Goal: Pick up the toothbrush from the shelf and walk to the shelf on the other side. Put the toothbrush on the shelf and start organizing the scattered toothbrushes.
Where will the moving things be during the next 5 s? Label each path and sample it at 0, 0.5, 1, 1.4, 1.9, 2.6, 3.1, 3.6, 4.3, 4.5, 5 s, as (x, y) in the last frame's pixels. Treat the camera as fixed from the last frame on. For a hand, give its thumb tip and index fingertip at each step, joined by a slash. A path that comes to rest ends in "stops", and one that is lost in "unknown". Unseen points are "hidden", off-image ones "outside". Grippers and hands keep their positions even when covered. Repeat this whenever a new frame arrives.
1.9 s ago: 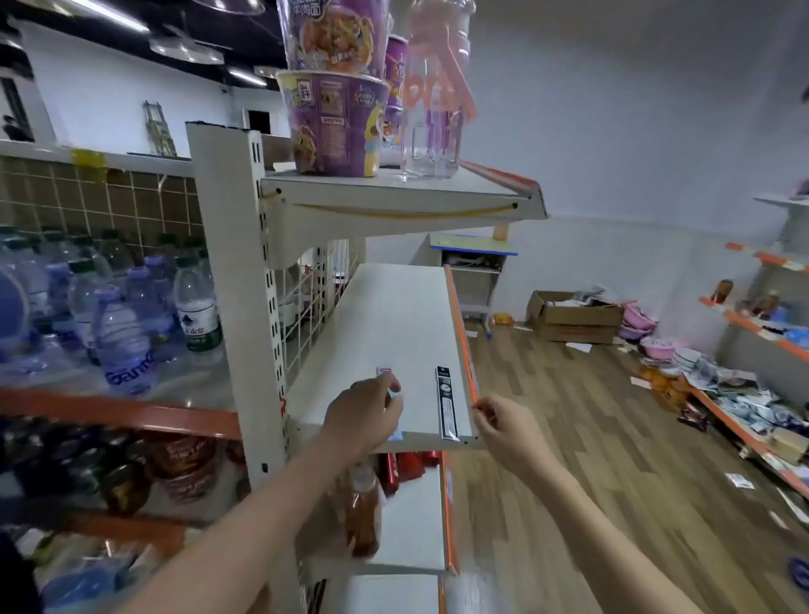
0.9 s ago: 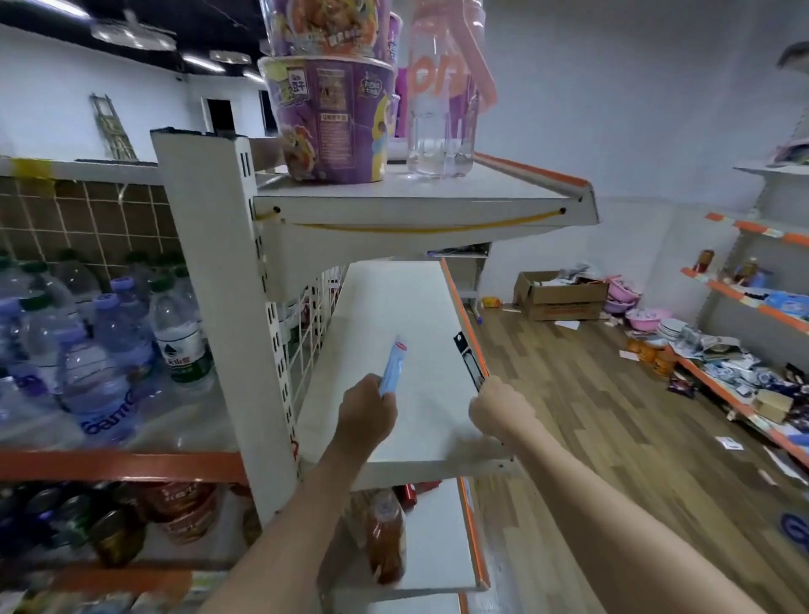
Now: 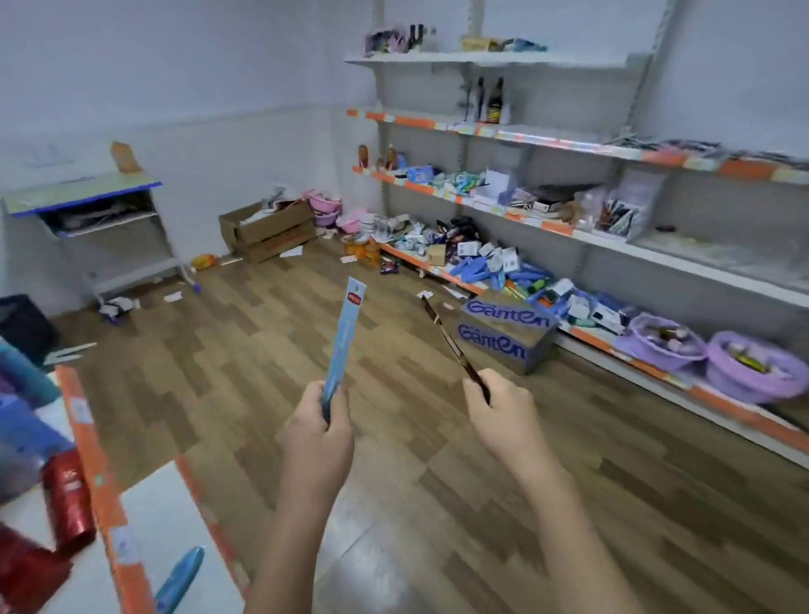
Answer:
light blue toothbrush pack: (341, 348) (431, 260) (533, 192) (609, 163) (654, 151) (772, 144) (790, 134) outside outside outside outside
black toothbrush pack: (455, 348) (569, 285) (656, 227) (726, 186) (760, 175) outside outside outside outside stops
left hand: (341, 384)/(345, 413) (431, 284)/(443, 292) (528, 208)/(525, 220) (609, 178)/(606, 189) (655, 163)/(652, 174) (769, 149)/(766, 161) (794, 139)/(789, 152) outside outside outside outside
right hand: (468, 376)/(467, 401) (567, 309)/(564, 328) (651, 248)/(645, 264) (720, 205)/(715, 221) (752, 192)/(748, 206) outside outside outside outside outside outside

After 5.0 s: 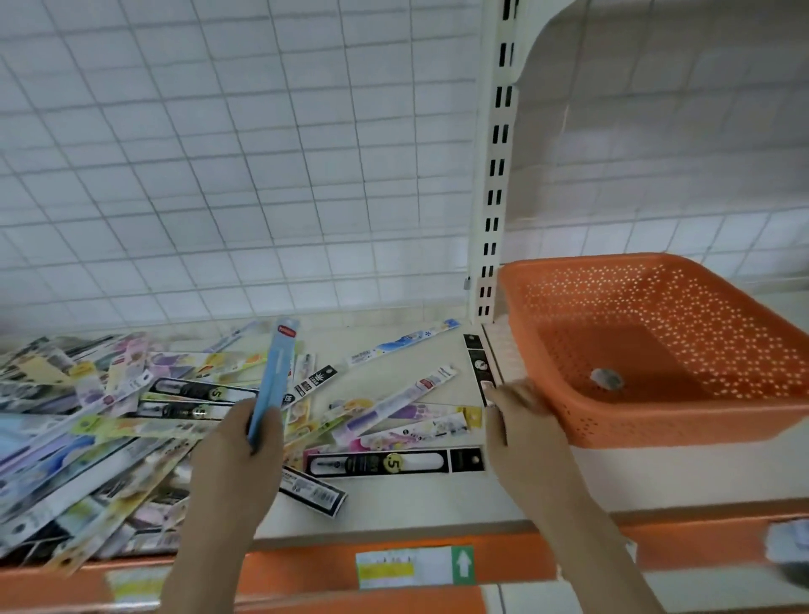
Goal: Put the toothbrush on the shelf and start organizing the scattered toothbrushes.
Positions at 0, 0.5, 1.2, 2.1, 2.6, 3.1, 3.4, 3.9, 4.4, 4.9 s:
light blue toothbrush pack: (273, 382) (473, 355) (442, 366) stops
bunch of white, blue and green toothbrush packs: (394, 405) (394, 405) (394, 405) (395, 366) (390, 322) (399, 313) (308, 279) (208, 336) (184, 325) (139, 329)
bunch of black, yellow and pink toothbrush packs: hidden hidden hidden (397, 408) (397, 408) (397, 408) (397, 408) (369, 389) (321, 331) (351, 332)
left hand: (274, 407)/(277, 434) (472, 376)/(464, 376) (302, 396)/(306, 396) (378, 362)/(375, 370) (386, 335)/(367, 322) (374, 331)/(364, 347) (293, 313)/(271, 345) (196, 361)/(211, 379) (182, 353)/(195, 371) (165, 346)/(172, 352)
right hand: (491, 409)/(483, 396) (511, 430)/(499, 399) (491, 409)/(487, 392) (503, 400)/(497, 406) (492, 379)/(483, 382) (489, 379)/(482, 385) (448, 367)/(438, 371) (380, 381)/(385, 384) (337, 341)/(337, 344) (350, 360)/(349, 343)

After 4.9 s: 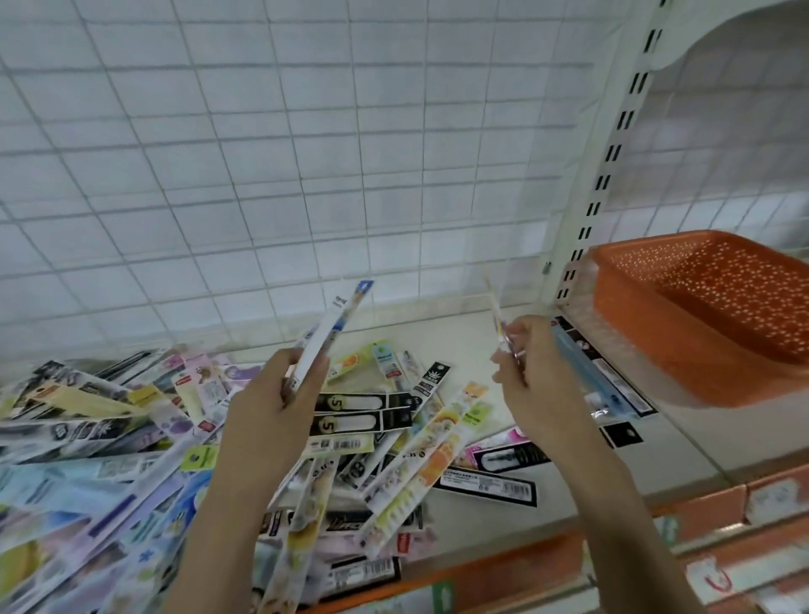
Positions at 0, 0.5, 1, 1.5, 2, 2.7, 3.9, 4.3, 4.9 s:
bunch of white, blue and green toothbrush packs: (325, 337) (353, 345) (391, 367) (414, 371) (383, 401) (383, 429) (439, 405) (328, 380) (186, 416)
bunch of black, yellow and pink toothbrush packs: (501, 323) (526, 361) (581, 342) (535, 412) (555, 359) (513, 407) (547, 354) (512, 355) (405, 384)
left hand: (322, 354)/(323, 361) (337, 360)/(342, 408) (386, 383)/(382, 437) (406, 393)/(394, 431) (381, 419)/(369, 469) (374, 446)/(359, 505) (401, 434)/(392, 449) (306, 433)/(311, 470) (173, 438)/(186, 486)
right hand: (500, 352)/(502, 333) (533, 372)/(559, 391) (574, 347)/(577, 369) (550, 440)/(557, 430) (537, 362)/(564, 380) (508, 423)/(516, 422) (537, 368)/(537, 338) (512, 372)/(515, 368) (393, 393)/(429, 414)

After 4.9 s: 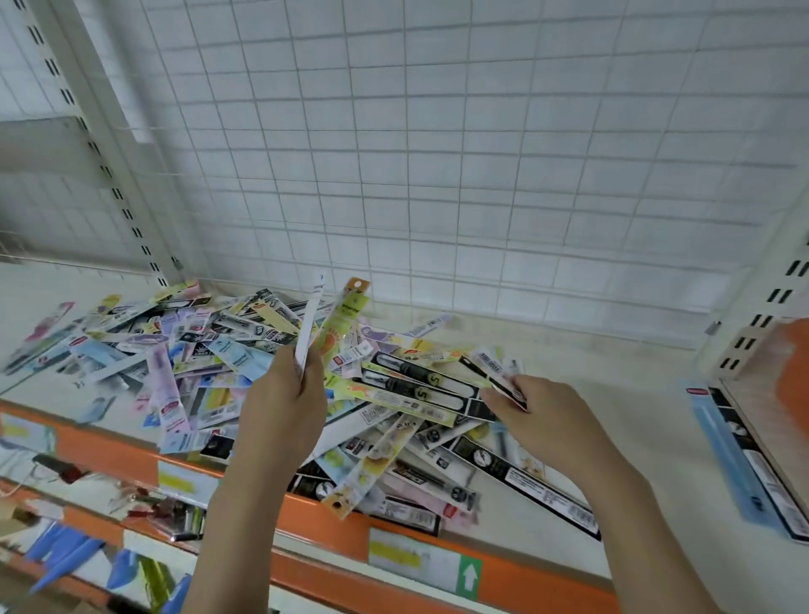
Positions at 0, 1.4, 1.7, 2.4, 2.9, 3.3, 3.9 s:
bunch of white, blue and green toothbrush packs: (329, 329) (398, 370) (406, 368) (430, 312) (458, 362) (452, 339) (423, 303)
bunch of black, yellow and pink toothbrush packs: (496, 380) (527, 369) (522, 365) (549, 360) (551, 366) (535, 361) (502, 372)
left hand: (317, 344)/(315, 379) (384, 395)/(372, 397) (382, 396)/(378, 402) (410, 344)/(408, 313) (435, 399)/(433, 384) (412, 349)/(419, 344) (415, 326)/(406, 332)
right hand: (482, 384)/(509, 416) (511, 381)/(531, 400) (525, 384)/(517, 380) (558, 382)/(570, 408) (561, 390)/(573, 412) (551, 384)/(560, 405) (505, 396)/(525, 411)

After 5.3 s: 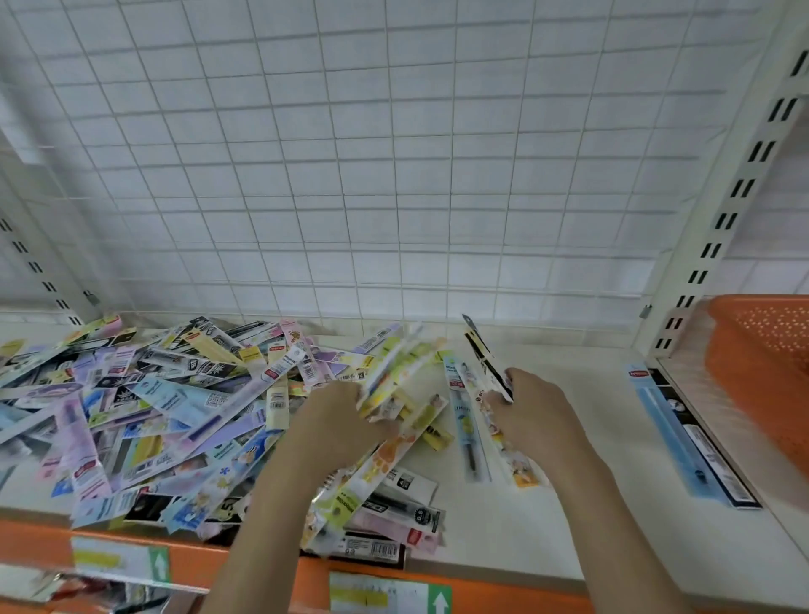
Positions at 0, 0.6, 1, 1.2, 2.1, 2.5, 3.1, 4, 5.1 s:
bunch of white, blue and green toothbrush packs: (396, 370) (395, 350) (384, 326) (372, 332) (354, 357) (390, 369) (422, 363) (487, 357) (467, 351)
bunch of black, yellow and pink toothbrush packs: (488, 361) (523, 358) (521, 363) (518, 360) (480, 382) (513, 387) (537, 359) (582, 346) (588, 332)
left hand: (403, 421)/(368, 427) (386, 393)/(372, 393) (399, 372)/(375, 388) (367, 381)/(354, 385) (368, 386)/(351, 408) (399, 398)/(383, 418) (424, 391)/(408, 401) (471, 399)/(464, 402) (488, 394)/(475, 395)
right hand: (492, 386)/(498, 400) (506, 376)/(556, 393) (512, 372)/(522, 397) (514, 367)/(520, 388) (488, 416)/(502, 423) (524, 410)/(540, 413) (567, 383)/(572, 390) (592, 383)/(595, 360) (573, 364)/(580, 392)

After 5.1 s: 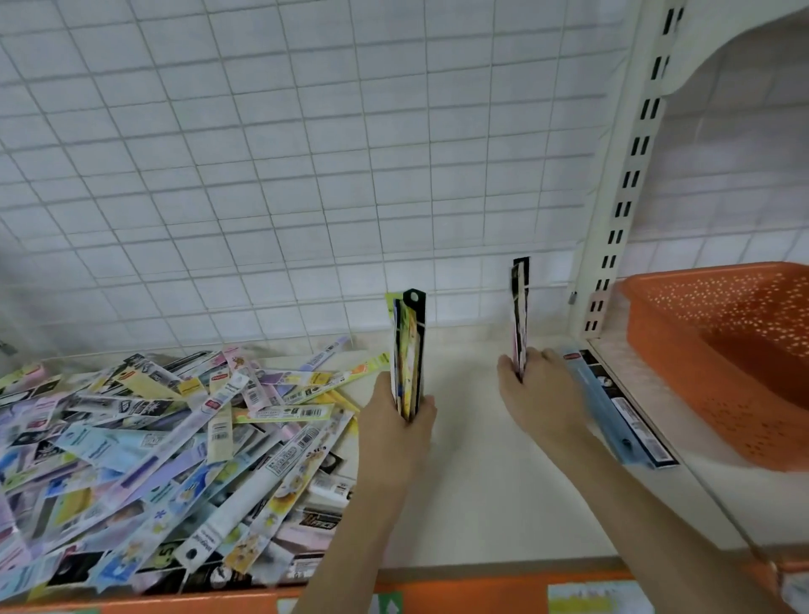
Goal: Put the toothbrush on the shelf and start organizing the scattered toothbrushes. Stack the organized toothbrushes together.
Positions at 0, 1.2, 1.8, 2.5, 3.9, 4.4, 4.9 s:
bunch of white, blue and green toothbrush packs: (407, 356) (544, 406) (539, 397) stops
bunch of black, yellow and pink toothbrush packs: (521, 323) (599, 418) (604, 403) (604, 403) (604, 403) (604, 403) hidden
yellow cartoon toothbrush pack: (288, 494) (288, 494) (278, 495) (267, 497) (298, 410) (278, 378) (255, 399)
lilac toothbrush pack: (164, 446) (164, 446) (164, 446) (164, 446) (127, 419) (165, 404) (80, 421)
left hand: (428, 395)/(415, 398) (561, 382)/(522, 387) (372, 398)/(362, 383) (154, 468)/(155, 455) (121, 436)/(126, 442) (180, 428)/(165, 431) (98, 432)/(94, 444)
right hand: (507, 355)/(518, 381) (614, 370)/(611, 385) (480, 370)/(477, 383) (298, 448)/(269, 436) (295, 419)/(300, 412) (258, 394)/(293, 404) (254, 410)/(249, 397)

